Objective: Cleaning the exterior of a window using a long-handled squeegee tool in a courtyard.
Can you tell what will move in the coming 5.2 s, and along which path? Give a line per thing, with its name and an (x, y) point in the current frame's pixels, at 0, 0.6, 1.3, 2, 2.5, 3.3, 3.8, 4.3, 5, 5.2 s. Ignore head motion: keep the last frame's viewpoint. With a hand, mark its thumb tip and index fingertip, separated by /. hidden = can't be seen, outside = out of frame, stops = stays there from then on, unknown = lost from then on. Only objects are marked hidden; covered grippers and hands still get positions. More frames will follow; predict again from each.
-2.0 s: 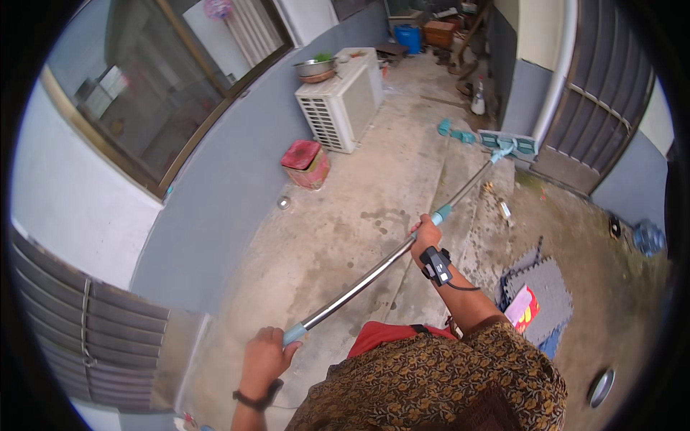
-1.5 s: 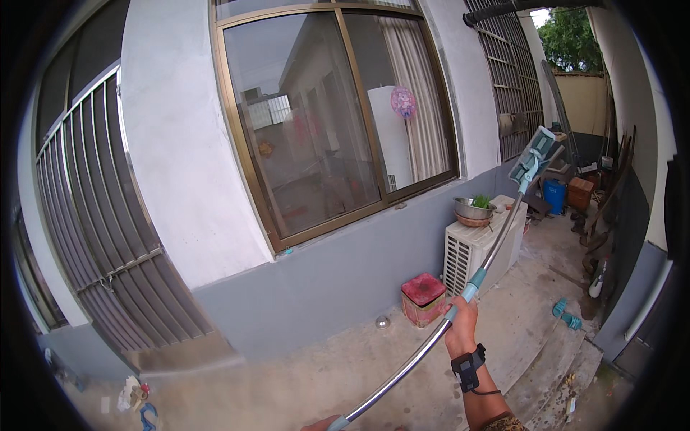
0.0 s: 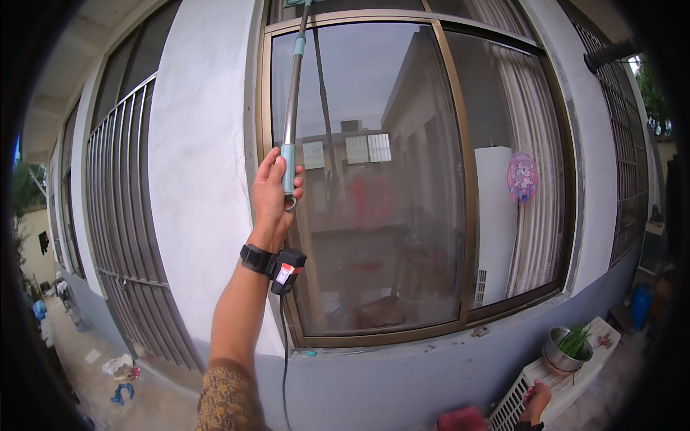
long-handled teal and silver squeegee: (299, 48) (288, 73) (355, 30) (401, 36) (432, 24) (442, 42) (477, 58) outside (474, 34) (504, 35)
left hand: (279, 147)/(279, 138) (266, 208)/(266, 194) (341, 117)/(335, 108) (368, 118)/(362, 110) (417, 91)/(409, 84) (410, 138)/(396, 130) (470, 169)/(452, 158) (419, 45)/(413, 44) (478, 151)/(445, 134) (511, 145)/(481, 128)
right hand: (540, 383)/(537, 382) (526, 376)/(523, 377) (548, 387)/(545, 386) (553, 384)/(550, 384) (568, 389)/(566, 389) (586, 360)/(585, 362) (588, 355)/(587, 357) (595, 367)/(593, 369) (600, 371)/(599, 370) (608, 376)/(608, 376)

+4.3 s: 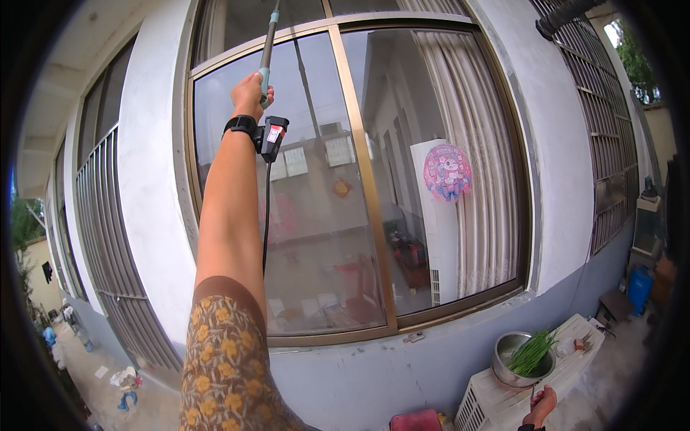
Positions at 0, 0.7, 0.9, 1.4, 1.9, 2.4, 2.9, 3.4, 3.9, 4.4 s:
long-handled teal and silver squeegee: (274, 20) (254, 66) (290, 45) (426, 58) (420, 12) (432, 24) (441, 8) (436, 52) (404, 19) (432, 61)
left hand: (255, 80)/(258, 77) (263, 180)/(253, 167) (306, 162)/(292, 149) (438, 176)/(416, 163) (436, 85)/(414, 78) (434, 87)/(417, 79) (443, 69)/(431, 62) (420, 150)/(407, 142) (407, 98)/(394, 93) (436, 163)/(418, 154)
right hand: (550, 384)/(548, 386) (548, 396)/(548, 395) (563, 401)/(563, 400) (615, 379)/(613, 380) (615, 368)/(612, 372) (614, 364)/(612, 365) (615, 388)/(610, 392) (616, 374)/(611, 378) (609, 381)/(604, 386) (608, 360)/(605, 364)

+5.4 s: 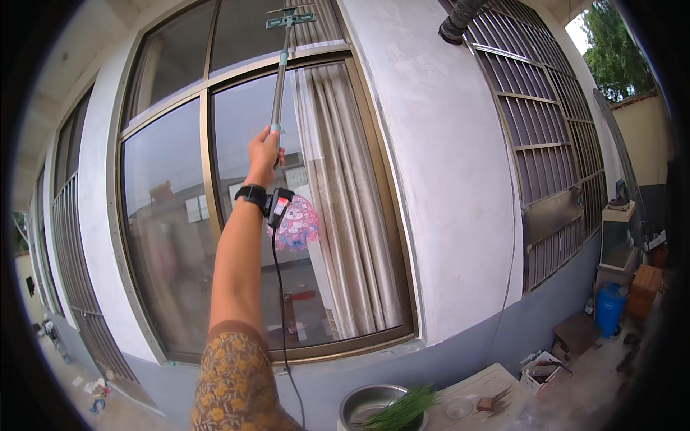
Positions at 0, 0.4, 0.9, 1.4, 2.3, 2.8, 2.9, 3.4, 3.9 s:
long-handled teal and silver squeegee: (284, 59) (264, 100) (295, 63) (314, 84) (207, 118) (175, 133) (177, 140) (199, 184) (273, 339)
left hand: (278, 135)/(271, 129) (231, 210)/(230, 201) (286, 124)/(279, 118) (292, 169)/(285, 160) (183, 221)/(183, 214) (176, 259)/(175, 249) (181, 278)/(179, 266) (213, 327)/(207, 314) outside
right hand: (560, 425)/(556, 428) (542, 409)/(539, 411) (547, 415)/(541, 421) (545, 420)/(540, 423) (550, 430)/(548, 430) outside outside (524, 416)/(522, 417) (531, 420)/(529, 422)

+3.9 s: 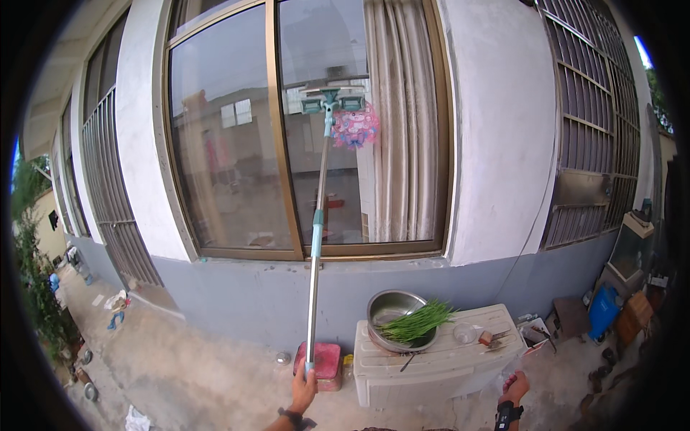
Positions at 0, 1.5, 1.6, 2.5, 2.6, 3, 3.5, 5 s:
long-handled teal and silver squeegee: (317, 235) (392, 127) (394, 118) (351, 185) (329, 170) (293, 81) (303, 239) (345, 317)
left hand: (311, 372)/(305, 361) (383, 248)/(372, 238) (387, 234)/(375, 225) (356, 317)/(345, 313) (342, 296)/(332, 293) (292, 187)/(287, 187) (312, 369)/(304, 361) (314, 423)/(303, 412)
right hand: (519, 368)/(517, 370) (524, 384)/(522, 384) (527, 387)/(525, 387) (517, 363)/(516, 364) (512, 356)/(511, 358) (506, 357)/(505, 360) (479, 368)/(478, 370) (329, 344)/(332, 340)

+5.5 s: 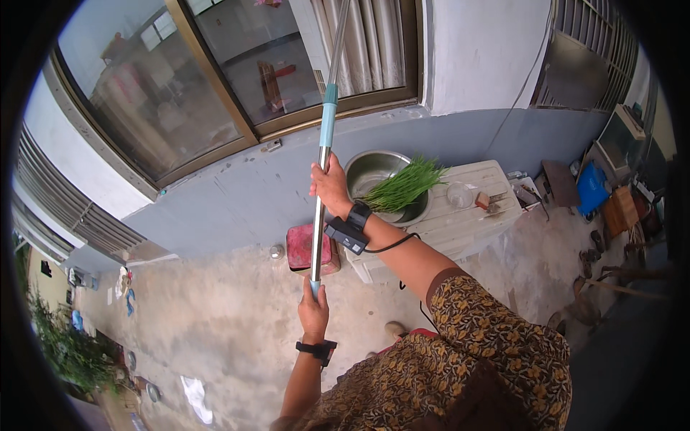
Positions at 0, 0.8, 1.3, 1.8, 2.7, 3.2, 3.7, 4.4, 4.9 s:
long-handled teal and silver squeegee: (328, 121) (306, 229) (238, 120) (301, 222) (308, 249) (352, 218) (221, 193) (154, 149) (135, 122)
left hand: (321, 292)/(308, 281) (328, 355)/(319, 348) (292, 278)/(287, 272) (337, 340)/(333, 345) (324, 362)/(322, 365) (349, 345)/(344, 346) (287, 332)/(285, 337) (212, 287)/(210, 279) (169, 235)/(168, 227)
right hand: (313, 170)/(318, 169) (296, 263)/(304, 258) (235, 166)/(240, 158) (296, 261)/(300, 256) (299, 283)/(302, 278) (345, 254)/(348, 253) (214, 245)/(217, 238) (155, 199)/(159, 199) (167, 198)/(170, 183)

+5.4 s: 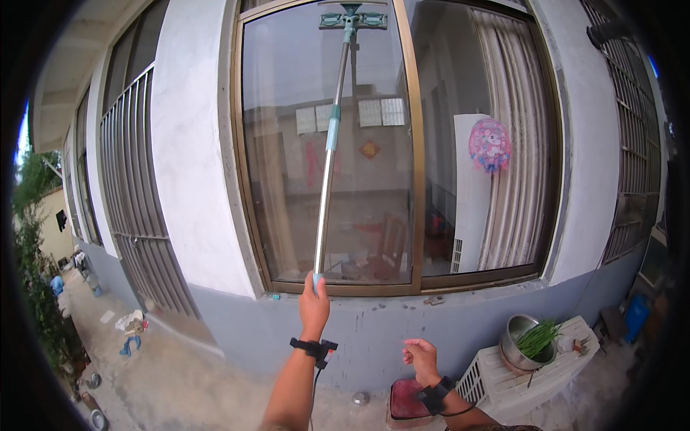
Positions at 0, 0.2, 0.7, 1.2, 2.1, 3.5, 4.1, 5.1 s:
long-handled teal and silver squeegee: (332, 131) (316, 233) (278, 113) (275, 233) (237, 133) (345, 344) (305, 236) (292, 382)
left hand: (320, 291)/(312, 283) (317, 383)/(309, 375) (274, 243)/(273, 245) (294, 373)/(292, 372) (227, 278)/(232, 281) outside (326, 390)/(319, 386) outside
right hand: (412, 344)/(409, 341) (435, 348)/(431, 346) (446, 349)/(444, 347) (470, 353)/(468, 350) (494, 359)/(494, 357) (334, 366)/(341, 356) (294, 251)/(305, 235) (277, 392)/(289, 380)

